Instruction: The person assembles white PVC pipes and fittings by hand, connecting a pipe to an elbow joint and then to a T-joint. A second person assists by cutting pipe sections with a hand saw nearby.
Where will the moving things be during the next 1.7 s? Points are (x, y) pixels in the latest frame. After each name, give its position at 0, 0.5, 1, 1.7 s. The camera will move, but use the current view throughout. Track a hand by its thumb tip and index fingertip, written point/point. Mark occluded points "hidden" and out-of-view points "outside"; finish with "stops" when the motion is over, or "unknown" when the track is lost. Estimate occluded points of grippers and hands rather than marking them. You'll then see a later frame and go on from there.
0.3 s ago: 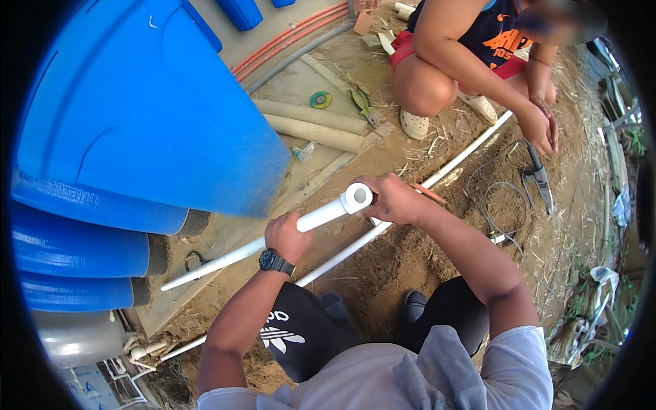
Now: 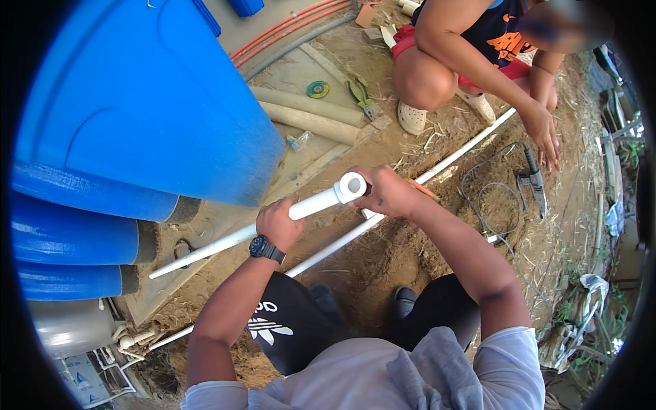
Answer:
left hand: (301, 213)/(292, 210) (303, 212)/(295, 208) (309, 211)/(304, 207) (311, 205)/(302, 201)
right hand: (355, 206)/(347, 178) (354, 204)/(348, 181) (356, 200)/(355, 180) (388, 151)/(394, 153)

